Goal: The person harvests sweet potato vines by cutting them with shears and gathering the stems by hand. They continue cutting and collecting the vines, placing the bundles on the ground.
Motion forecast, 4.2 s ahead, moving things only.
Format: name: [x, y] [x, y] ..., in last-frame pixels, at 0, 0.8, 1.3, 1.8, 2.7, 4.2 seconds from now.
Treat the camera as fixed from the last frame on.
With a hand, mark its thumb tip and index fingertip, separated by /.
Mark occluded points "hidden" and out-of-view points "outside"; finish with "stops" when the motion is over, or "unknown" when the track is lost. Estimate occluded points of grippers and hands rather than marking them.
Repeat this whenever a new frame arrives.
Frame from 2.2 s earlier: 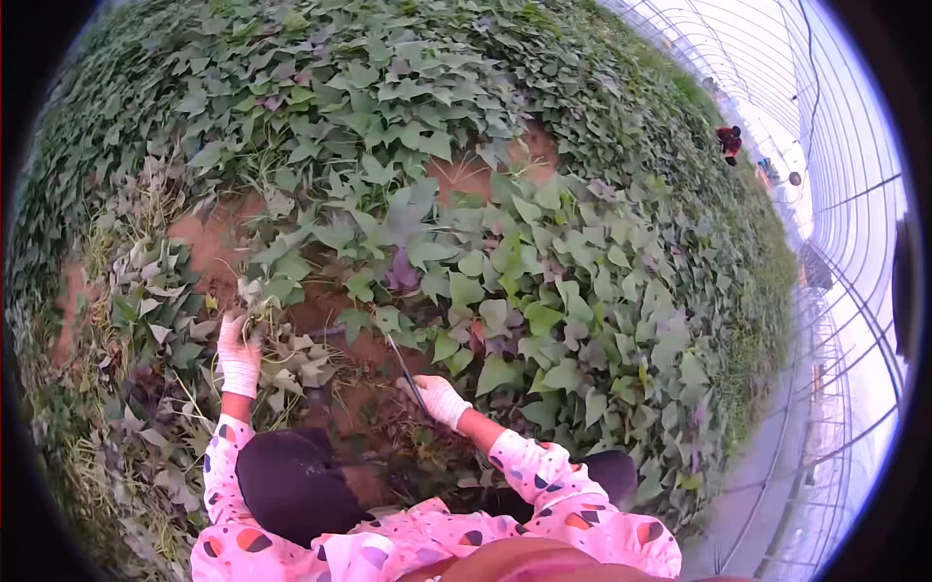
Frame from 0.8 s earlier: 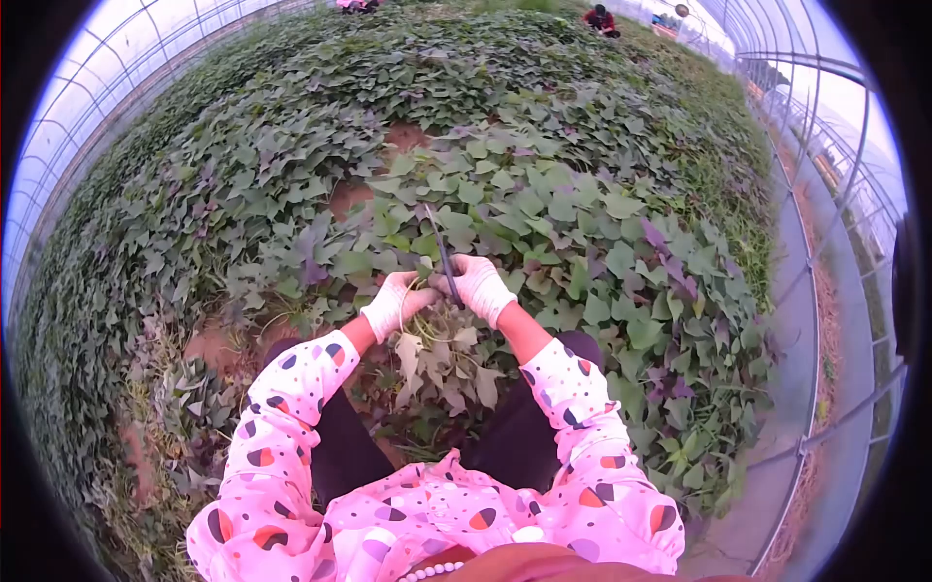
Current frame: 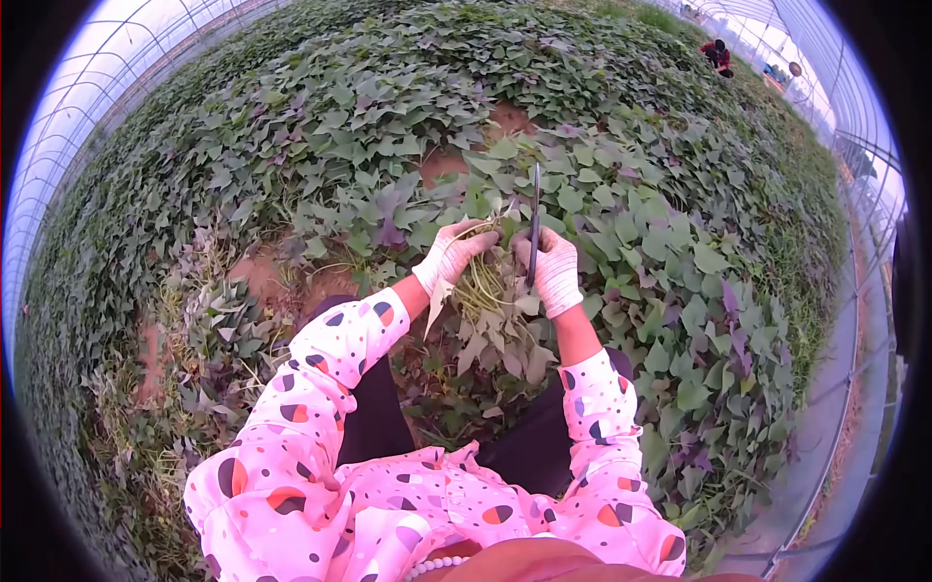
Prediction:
black shears: [534, 230] [529, 225] [504, 244] [527, 238] [532, 235] [487, 253]
bundle of sweet potato vines: [492, 276] [485, 274] [469, 260] [494, 276] [492, 272] [463, 241]
left hand: [496, 236]/[500, 230] [490, 250]/[491, 229] [480, 255]/[480, 237] [504, 275]/[502, 239] [521, 285]/[507, 249] [472, 222]/[479, 221]
right hand: [518, 241]/[518, 243] [500, 237]/[502, 239] [478, 245]/[492, 241] [508, 250]/[512, 246] [509, 248]/[512, 247] [467, 264]/[486, 251]

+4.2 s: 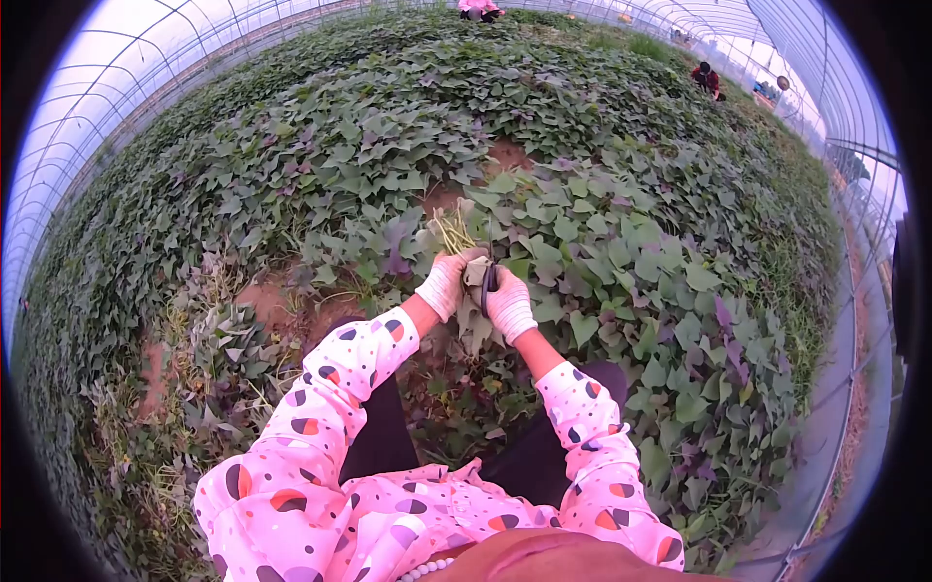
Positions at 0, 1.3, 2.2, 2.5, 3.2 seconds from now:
black shears: [488, 276] [568, 263] [611, 264] [619, 267] [610, 294]
bundle of sweet potato vines: [466, 265] [485, 280] [383, 213] [402, 244] [441, 249]
left hand: [474, 247]/[480, 246] [513, 294]/[510, 281] [412, 220]/[401, 205] [423, 255]/[415, 247] [461, 268]/[452, 254]
right hand: [470, 286]/[487, 275] [541, 268]/[539, 266] [589, 252]/[580, 253] [598, 261]/[591, 260] [589, 292]/[587, 293]

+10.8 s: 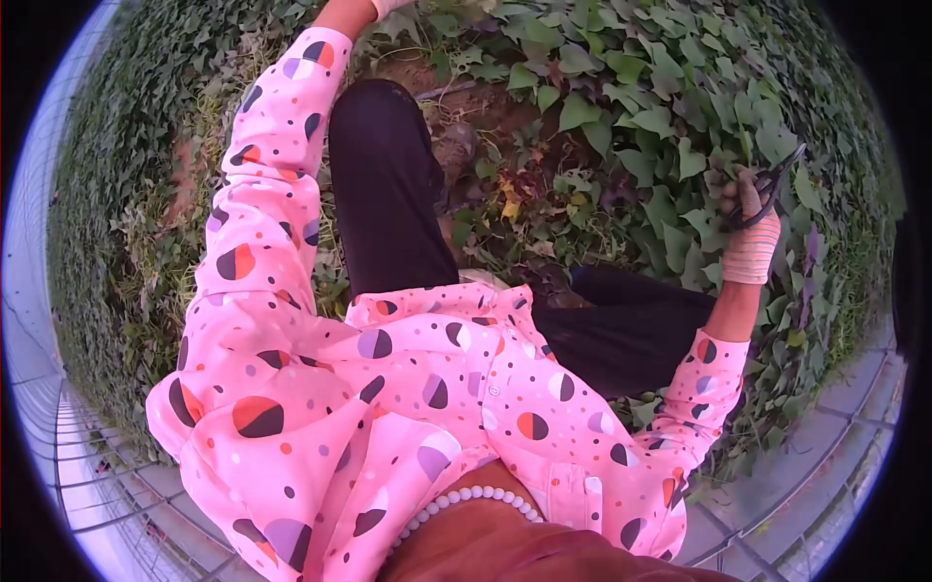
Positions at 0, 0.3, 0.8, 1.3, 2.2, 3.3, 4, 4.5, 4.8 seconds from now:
black shears: [718, 136] [723, 161] [437, 82] [489, 68] [413, 75] [456, 73] [455, 66] [438, 57] [438, 58]
bundle of sweet potato vines: [388, 60] [316, 73] hidden hidden hidden hidden hidden hidden hidden
bundle of sweet potato vines: hidden hidden hidden hidden hidden [351, 46] [376, 71] [381, 76] [383, 76]

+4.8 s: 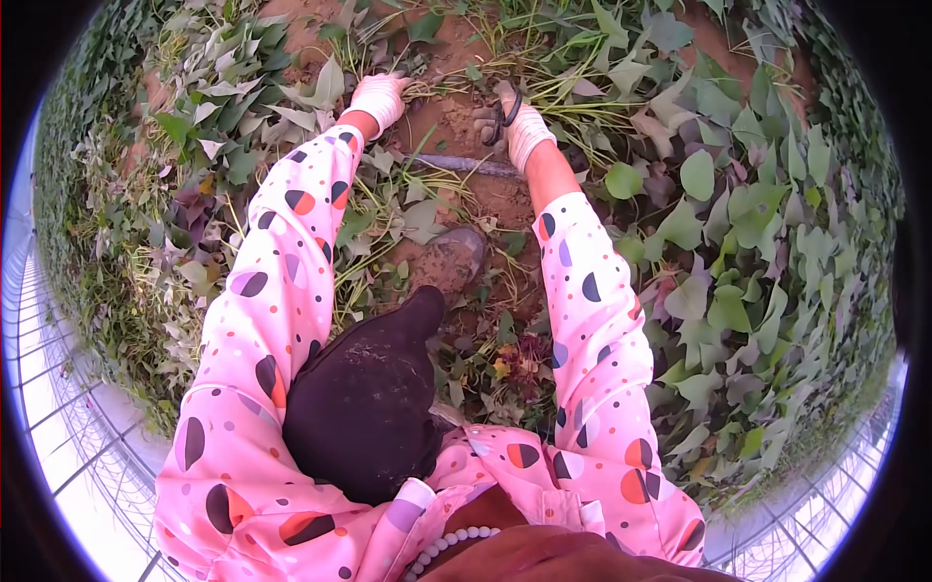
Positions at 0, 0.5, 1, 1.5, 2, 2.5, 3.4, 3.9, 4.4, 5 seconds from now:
black shears: [505, 109] [507, 103] [536, 62] [505, 58] [746, 188] [615, 281] [459, 173] [556, 119] [560, 100] [526, 59]
bundle of sweet potato vines: [412, 83] [412, 84] [409, 84] [401, 79] [401, 84] [515, 287] [454, 251] [453, 167] stops
left hand: [396, 102]/[409, 80] [394, 101]/[408, 80] [395, 101]/[409, 80] [397, 103]/[411, 82] [394, 99]/[406, 79] [528, 285]/[550, 250] [465, 266]/[464, 239] [448, 139]/[462, 116] [445, 146]/[460, 123] [448, 148]/[455, 123]
right hand: [504, 80]/[478, 114] [495, 78]/[488, 102] [513, 70]/[520, 80] [529, 82]/[526, 77] [714, 159]/[707, 169] [567, 295]/[565, 284] [456, 174]/[475, 170] [543, 106]/[566, 129] [547, 99]/[550, 112] [555, 66]/[550, 64]

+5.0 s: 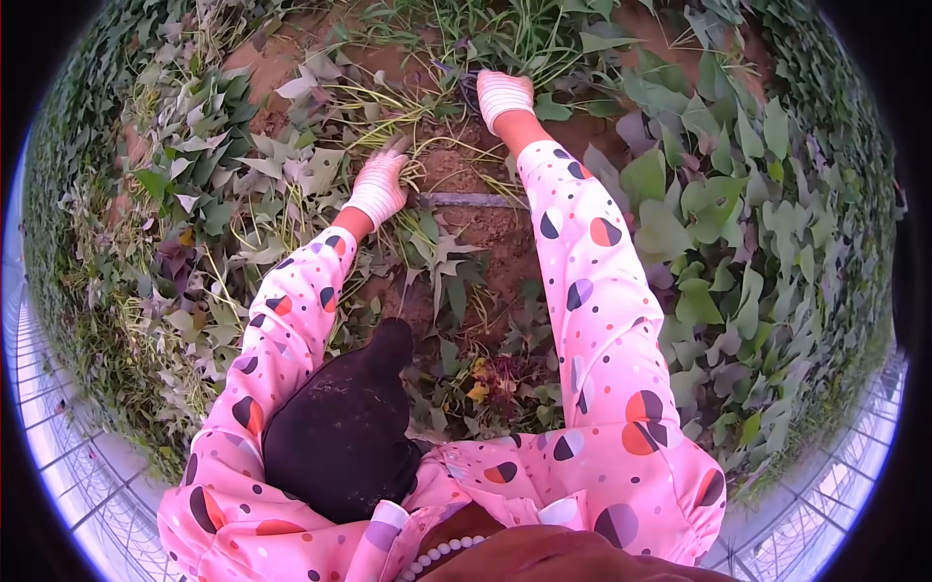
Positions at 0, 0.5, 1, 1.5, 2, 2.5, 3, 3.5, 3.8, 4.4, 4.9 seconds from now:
black shears: [467, 87] [480, 78] [572, 52] [629, 190] [506, 279] [643, 260] [585, 314] [515, 221] [637, 274] [663, 257] [658, 253]
bundle of sweet potato vines: [415, 204] [416, 210] [413, 208] [396, 240] [413, 317] [366, 285] [419, 274] [442, 278] [446, 284] [534, 219] [527, 225]
left hand: [403, 185]/[407, 160] [403, 181]/[409, 154] [400, 182]/[411, 144] [416, 240]/[424, 200] [417, 330]/[415, 323] [361, 286]/[355, 281] [424, 278]/[420, 265] [452, 289]/[449, 278] [455, 300]/[452, 284] [546, 203]/[558, 188] [539, 205]/[548, 189]
right hand: [496, 90]/[492, 89] [488, 89]/[500, 80] [551, 63]/[557, 60] [568, 230]/[558, 222] [494, 291]/[493, 287] [643, 250]/[636, 247] [595, 293]/[586, 291] [516, 234]/[525, 236] [619, 276]/[613, 272] [660, 243]/[658, 241] [653, 237]/[648, 250]

